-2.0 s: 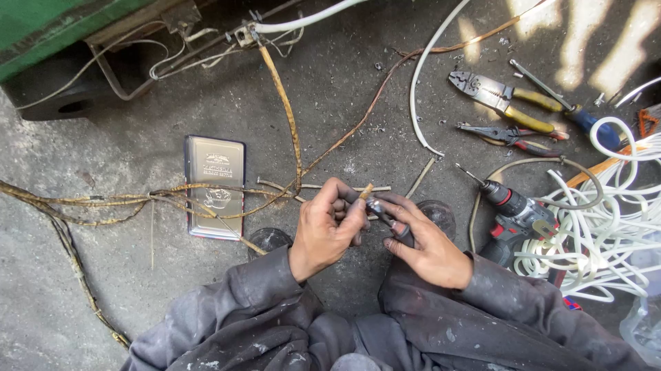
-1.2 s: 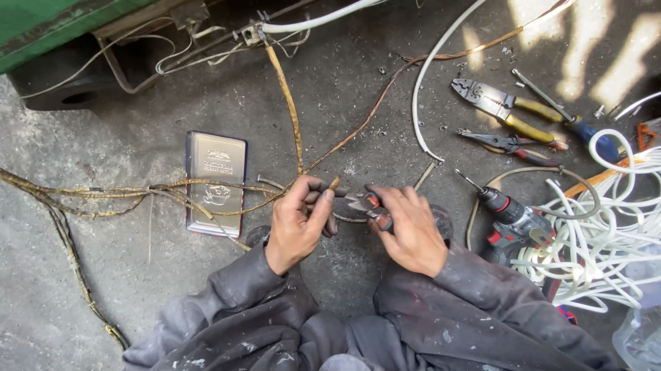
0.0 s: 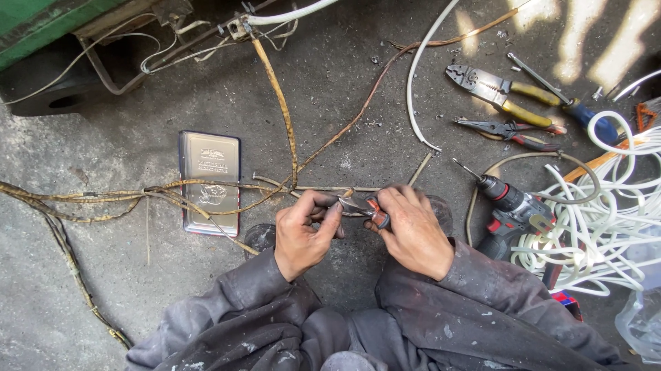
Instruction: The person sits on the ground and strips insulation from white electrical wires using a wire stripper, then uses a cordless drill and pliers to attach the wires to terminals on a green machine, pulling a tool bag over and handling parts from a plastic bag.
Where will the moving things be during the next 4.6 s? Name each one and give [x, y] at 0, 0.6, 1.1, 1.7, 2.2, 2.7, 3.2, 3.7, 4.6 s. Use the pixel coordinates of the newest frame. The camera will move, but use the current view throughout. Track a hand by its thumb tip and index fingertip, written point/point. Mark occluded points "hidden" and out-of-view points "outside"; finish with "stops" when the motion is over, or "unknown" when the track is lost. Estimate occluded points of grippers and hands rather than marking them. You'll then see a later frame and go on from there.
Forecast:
orange-handled diagonal cutters: [372, 211] [366, 215] [366, 212] [368, 216] [378, 215] [373, 219] [368, 222] [363, 220] [349, 214]
left hand: [338, 207]/[335, 207] [342, 205]/[337, 204] [340, 207]/[339, 205] [340, 212]/[338, 212] [342, 209]/[342, 210] [346, 212]/[345, 211] [353, 211]/[346, 212] [360, 216]/[340, 216] [334, 198]/[345, 201]
right hand: [368, 227]/[377, 207] [353, 233]/[374, 222] [359, 225]/[373, 217] [361, 235]/[366, 209] [372, 234]/[374, 193] [365, 235]/[378, 227] [354, 238]/[365, 236] [350, 237]/[353, 222] [358, 211]/[352, 197]

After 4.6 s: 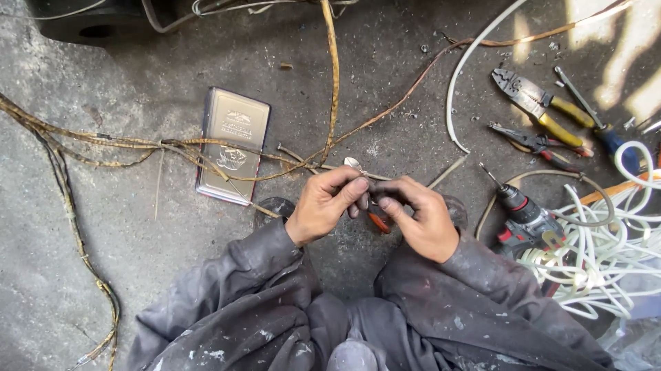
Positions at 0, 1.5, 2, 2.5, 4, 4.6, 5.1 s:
orange-handled diagonal cutters: [372, 204] hidden hidden hidden [404, 209] [386, 198] [386, 198]
yellow-handled wire stripper: [540, 108] [540, 108] [540, 108] [540, 108] [540, 108] [540, 108] [568, 109]
old yellowed cable: [260, 208] [406, 66] [397, 84] [386, 108] [304, 199] [305, 198] [292, 196]
right hand: [383, 202]/[378, 188] [346, 127]/[348, 117] unknown

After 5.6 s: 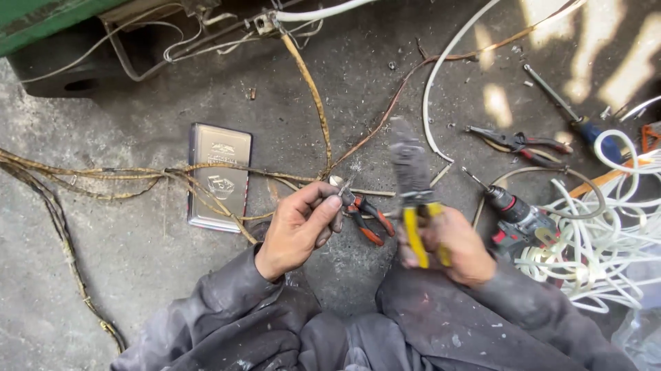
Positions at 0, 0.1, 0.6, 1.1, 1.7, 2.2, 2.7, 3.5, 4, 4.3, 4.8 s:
yellow-handled wire stripper: [415, 194] [398, 189] [347, 204] [353, 196] [350, 196] [338, 192] [327, 197] [384, 242] [456, 227] [434, 192] [413, 198]
old yellowed cable: [242, 227] [242, 229] [247, 233] [267, 221] [279, 211] [276, 209] [268, 212] [288, 222] [256, 218] [261, 211] [285, 201]
left hand: [334, 201]/[343, 202] [336, 202]/[344, 204] [338, 210]/[341, 206] [340, 221]/[347, 211] [340, 222]/[349, 210] [333, 214]/[339, 208] [339, 219]/[345, 207] [359, 257]/[367, 245] [332, 221]/[339, 225] [339, 223]/[346, 222] [332, 203]/[340, 201]
right hand: [434, 215]/[404, 212] [396, 224]/[376, 209] [376, 235]/[362, 180] [381, 234]/[362, 183] [382, 229]/[362, 178] [379, 231]/[357, 179] [374, 230]/[353, 181] [380, 273]/[372, 228] [431, 243]/[411, 219] [428, 211]/[435, 180] [442, 168]/[457, 157]

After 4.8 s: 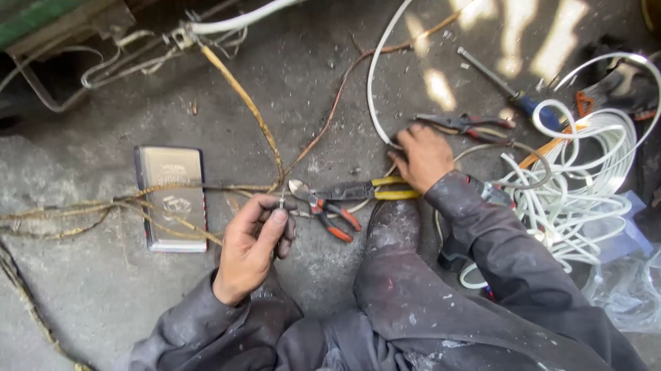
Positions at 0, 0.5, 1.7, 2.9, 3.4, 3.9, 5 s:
yellow-handled wire stripper: [372, 190] hidden [449, 136] [341, 162] [341, 166] [342, 172] [380, 184]
old yellowed cable: [205, 233] [191, 242] stops
white cable length: [370, 82] [360, 103] [434, 50] [418, 71] [419, 73] [425, 74] [433, 59]
left hand: [280, 216]/[289, 211] [361, 187]/[375, 166] [330, 156]/[339, 147] [349, 180]/[351, 163] [350, 181]/[354, 166] [351, 186]/[356, 173] [343, 170]/[349, 164]
right hand: [393, 154]/[405, 141] [382, 202]/[383, 186] [419, 191]/[394, 123] [377, 196]/[375, 126] [380, 197]/[370, 135] [378, 200]/[367, 141] [389, 202]/[394, 166]

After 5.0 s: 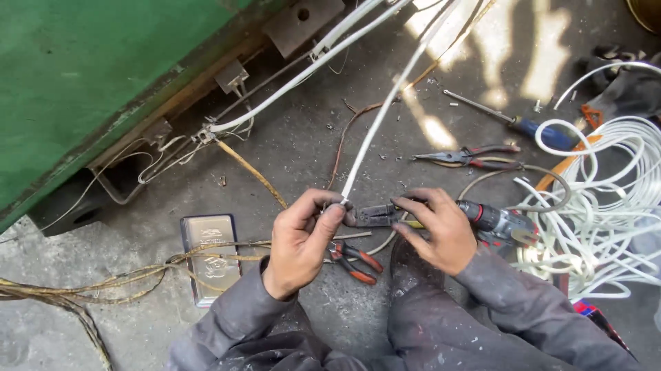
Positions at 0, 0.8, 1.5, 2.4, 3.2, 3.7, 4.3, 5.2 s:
yellow-handled wire stripper: [388, 215] [394, 199] stops
white cable length: [376, 124] [438, 109] [428, 115] [400, 117] [370, 131] [379, 133] [366, 123] [425, 133]
left hand: [339, 211]/[345, 205] [286, 194]/[298, 184] [353, 227]/[343, 212] [340, 221]/[344, 210] [346, 238]/[343, 228] [371, 244]/[373, 227] [380, 250]/[384, 241] [402, 246]/[413, 234]
right hand: [397, 231]/[395, 198] [343, 221]/[341, 205] [354, 230]/[355, 218] [370, 215]/[361, 198] [385, 233]/[361, 216] [402, 237]/[396, 246] [405, 244]/[400, 243] [430, 242]/[419, 237]

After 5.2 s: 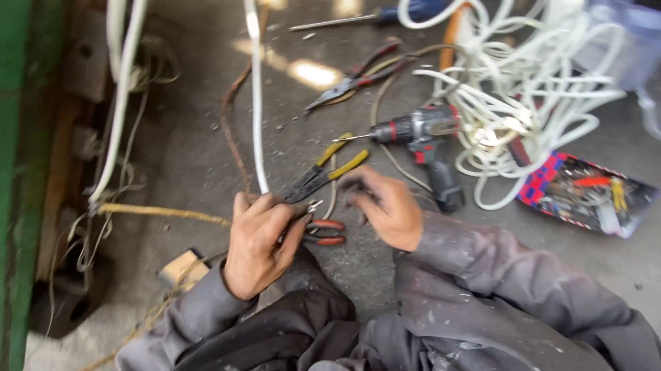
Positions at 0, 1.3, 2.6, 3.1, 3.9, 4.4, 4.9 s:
white cable length: [256, 108] [235, 96] hidden hidden [216, 108] [202, 143] [186, 169]
small red terminal: hidden hidden hidden hidden hidden [309, 218] [290, 241]
small yellow tool: [619, 194] [619, 194] [508, 191] [510, 190] [510, 190] hidden hidden
left hand: [307, 224]/[307, 209] [263, 179]/[255, 175] unknown
right hand: [345, 198]/[340, 196] [523, 215]/[526, 211] [503, 206]/[503, 191] [569, 219]/[574, 216] [556, 171]/[565, 165] [320, 217]/[310, 205] [297, 242]/[289, 232]

